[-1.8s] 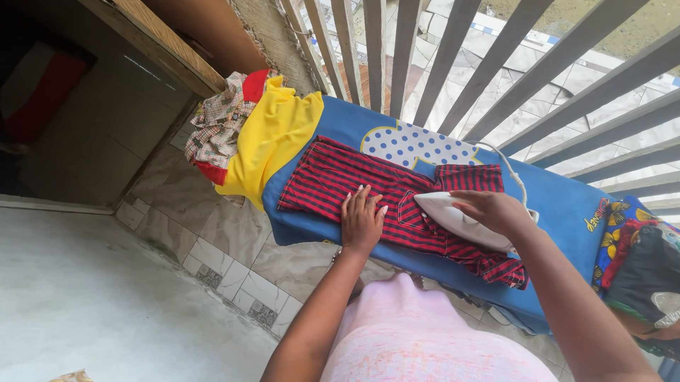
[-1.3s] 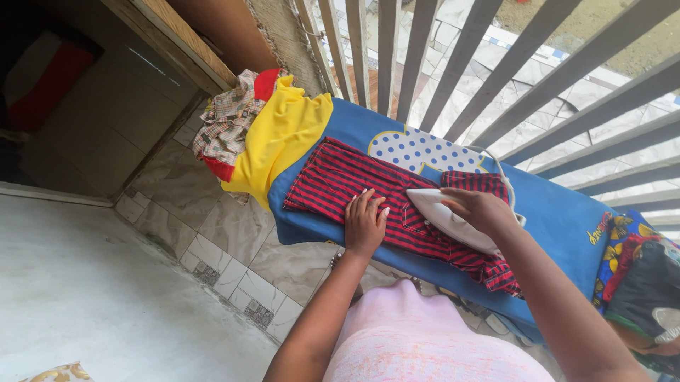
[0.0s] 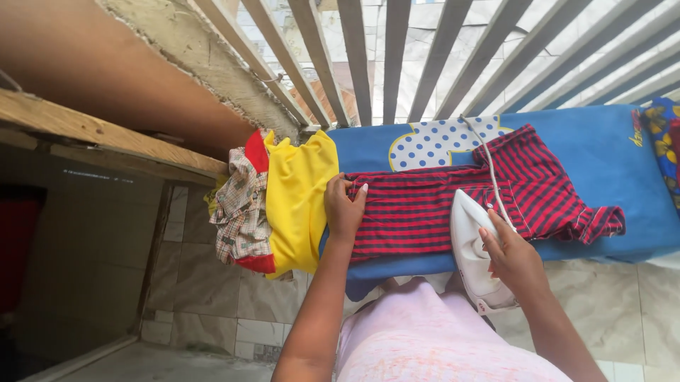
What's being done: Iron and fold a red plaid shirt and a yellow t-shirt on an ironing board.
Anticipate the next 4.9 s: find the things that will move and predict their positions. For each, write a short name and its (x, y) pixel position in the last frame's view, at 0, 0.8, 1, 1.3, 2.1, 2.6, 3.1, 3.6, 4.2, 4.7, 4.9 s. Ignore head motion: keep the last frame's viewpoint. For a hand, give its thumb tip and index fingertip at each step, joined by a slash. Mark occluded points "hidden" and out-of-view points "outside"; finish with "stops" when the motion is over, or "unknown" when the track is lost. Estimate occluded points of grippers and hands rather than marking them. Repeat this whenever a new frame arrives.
white electric iron: (477, 250) (470, 231) (463, 240) (473, 246) (517, 228) (531, 228) (519, 230) (474, 229) (469, 218) (450, 228) (445, 212)
red plaid shirt: (467, 207) (455, 214) (459, 211) (458, 211) (466, 204) (465, 204) (462, 205) (479, 200) (482, 200) (480, 200) (490, 198)
left hand: (364, 187)/(350, 186) (358, 181)/(348, 182) (351, 182)/(344, 184) (349, 182)/(341, 182) (433, 177)/(431, 169) (447, 170)/(440, 165) (430, 178)/(418, 167) (395, 176)/(383, 174) (363, 180)/(353, 176) stops
right hand: (481, 233)/(491, 211) (473, 200)/(484, 189) (462, 211)/(470, 197) (477, 226)/(487, 205) (516, 212)/(522, 188) (531, 215)/(535, 191) (517, 216)/(520, 193) (474, 203)/(482, 190) (466, 186)/(473, 175) (449, 199)/(455, 187) (444, 179)/(451, 169)

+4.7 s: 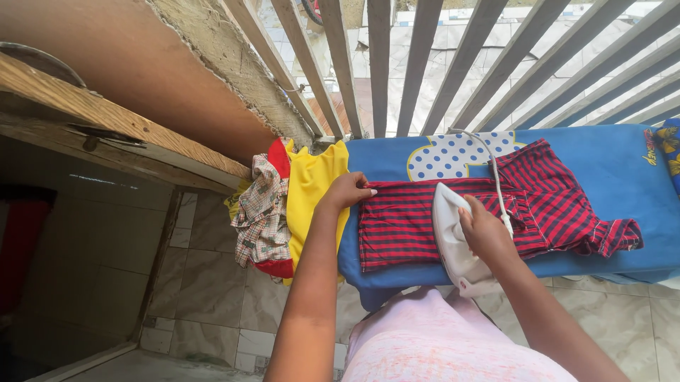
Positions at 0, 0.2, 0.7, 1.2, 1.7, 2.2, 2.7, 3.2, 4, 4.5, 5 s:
white electric iron: (461, 239) (456, 223) (437, 247) (428, 234) (410, 229) (404, 249) (390, 226) (395, 251) (402, 266) (386, 260) (383, 259)
red plaid shirt: (489, 213) (499, 211) (490, 216) (490, 215) (485, 213) (484, 213) (482, 212) (480, 214) (473, 216) stops
left hand: (374, 193)/(365, 189) (372, 192)/(365, 187) (371, 193)/(363, 188) (371, 191)/(364, 183) (370, 190)/(362, 183) (371, 187)/(365, 182) (362, 201)/(356, 191) (359, 205)/(353, 193) (346, 238)/(341, 224) (329, 233)/(329, 228) (329, 234)/(330, 228)
right hand: (461, 210)/(467, 198) (456, 190)/(463, 181) (433, 221)/(440, 205) (420, 205)/(426, 191) (402, 199)/(409, 186) (395, 223)/(400, 206) (378, 199)/(384, 184) (384, 228)/(388, 208) (393, 259)/(385, 237) (375, 253)/(366, 231) (370, 249)/(360, 229)

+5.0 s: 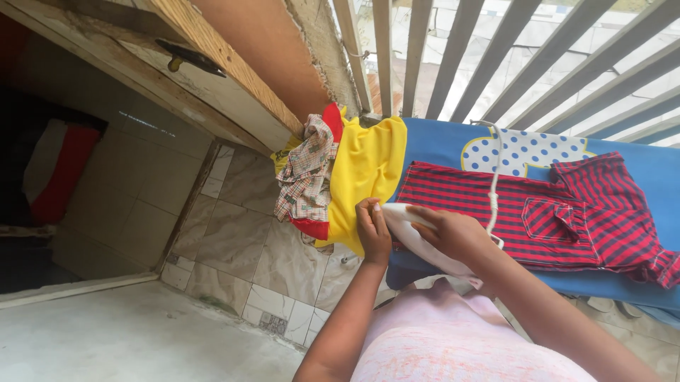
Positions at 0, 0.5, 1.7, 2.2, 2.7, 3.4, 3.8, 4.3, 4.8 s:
white electric iron: (429, 242) (458, 236) (441, 236) (528, 257) (518, 246) (489, 227) (483, 209) (537, 200) (479, 190)
red plaid shirt: (530, 220) (558, 221) stops
left hand: (375, 206)/(377, 201) (403, 220)/(402, 208) (398, 227)/(409, 205) (404, 226)/(416, 215) (439, 215)/(448, 203) (439, 205)/(432, 182) (434, 201)/(424, 176) stops
right hand: (417, 230)/(409, 208) (452, 218)/(451, 195) (431, 215)/(435, 195) (529, 236)/(538, 217) (519, 211)/(530, 198) (482, 196)/(488, 182) (467, 191)/(461, 173) (522, 192)/(510, 174) (459, 186)/(451, 169)

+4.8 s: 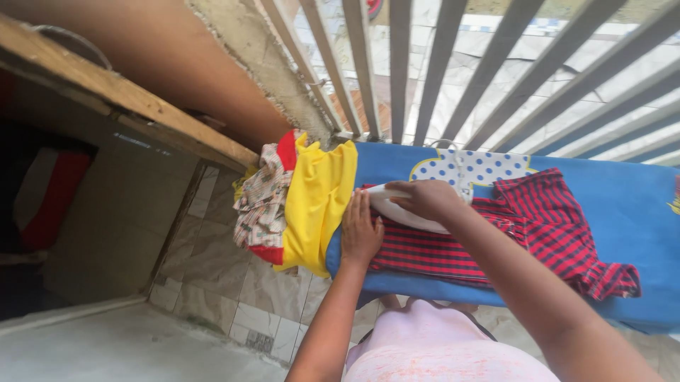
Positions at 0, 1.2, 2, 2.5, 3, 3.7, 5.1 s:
white electric iron: (413, 207) (580, 212) (619, 217) (618, 224) (470, 242) (462, 252) (475, 255)
red plaid shirt: (499, 236) (478, 247) (527, 243) (531, 239) (539, 236) (526, 232) (531, 226)
left hand: (378, 219)/(363, 190) (370, 224)/(351, 211) (428, 211)/(412, 192) (445, 223)/(435, 209) (428, 243)/(408, 232) (426, 251)/(408, 230) (434, 182)/(436, 178)
right hand: (394, 204)/(389, 187) (615, 196)/(614, 187) (648, 196)/(641, 185) (645, 205)/(639, 192) (462, 223)/(459, 198) (449, 230)/(446, 212) (461, 244)/(457, 222)

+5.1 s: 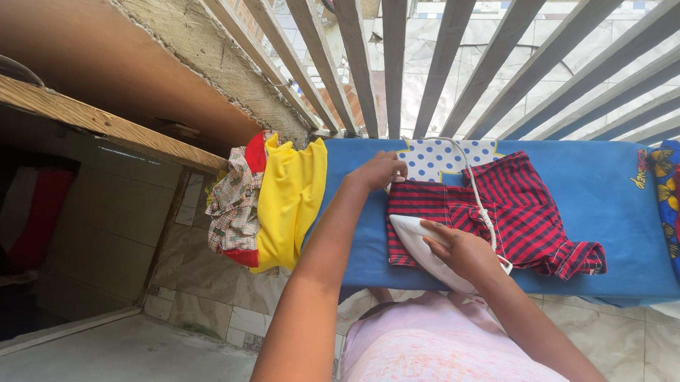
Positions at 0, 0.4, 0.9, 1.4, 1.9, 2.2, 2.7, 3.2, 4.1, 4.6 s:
white electric iron: (440, 253) (443, 256) (442, 257) (442, 255) (444, 254) (444, 253) (443, 254) (442, 241) (436, 229) (423, 209)
left hand: (401, 180)/(403, 176) (389, 190)/(398, 183) (391, 188)/(398, 184) (391, 184)/(400, 182) (389, 168)/(398, 170) (393, 184)/(400, 181) (392, 162)/(400, 163) (393, 225)/(384, 214) (395, 237)/(378, 226) (392, 244)/(376, 228)
right hand: (426, 242)/(422, 220) (427, 245)/(424, 222) (427, 246)/(424, 223) (427, 245)/(425, 222) (428, 244)/(426, 221) (430, 243)/(426, 221) (429, 242)/(427, 220) (428, 231)/(427, 209) (421, 211)/(423, 192) (408, 186)/(412, 171)

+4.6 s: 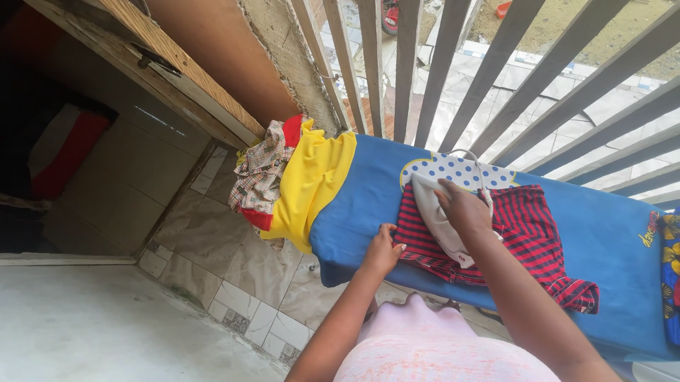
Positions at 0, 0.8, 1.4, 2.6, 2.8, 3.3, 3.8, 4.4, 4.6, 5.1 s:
white electric iron: (444, 218) (436, 239) (458, 253) (466, 271) (453, 258) (444, 239) (513, 240) (576, 244) stops
red plaid shirt: (499, 236) (500, 239) (500, 234) (498, 236) (504, 237) (503, 234) (470, 236) (480, 236) stops
left hand: (405, 246)/(393, 227) (402, 251)/(395, 227) (400, 247)/(394, 224) (404, 246)/(398, 223) (405, 245)/(397, 222) (401, 243)/(394, 222) (409, 238)/(395, 221) (393, 225)/(387, 208) (383, 227)/(373, 206) (467, 269)/(481, 249)
right hand: (436, 192)/(442, 179) (432, 218)/(435, 198) (457, 226)/(465, 210) (456, 261)/(450, 240) (442, 240)/(439, 222) (436, 214)/(440, 198) (525, 217)/(531, 201) (598, 226)/(611, 207) (598, 223)/(609, 205) (597, 229)/(607, 211)

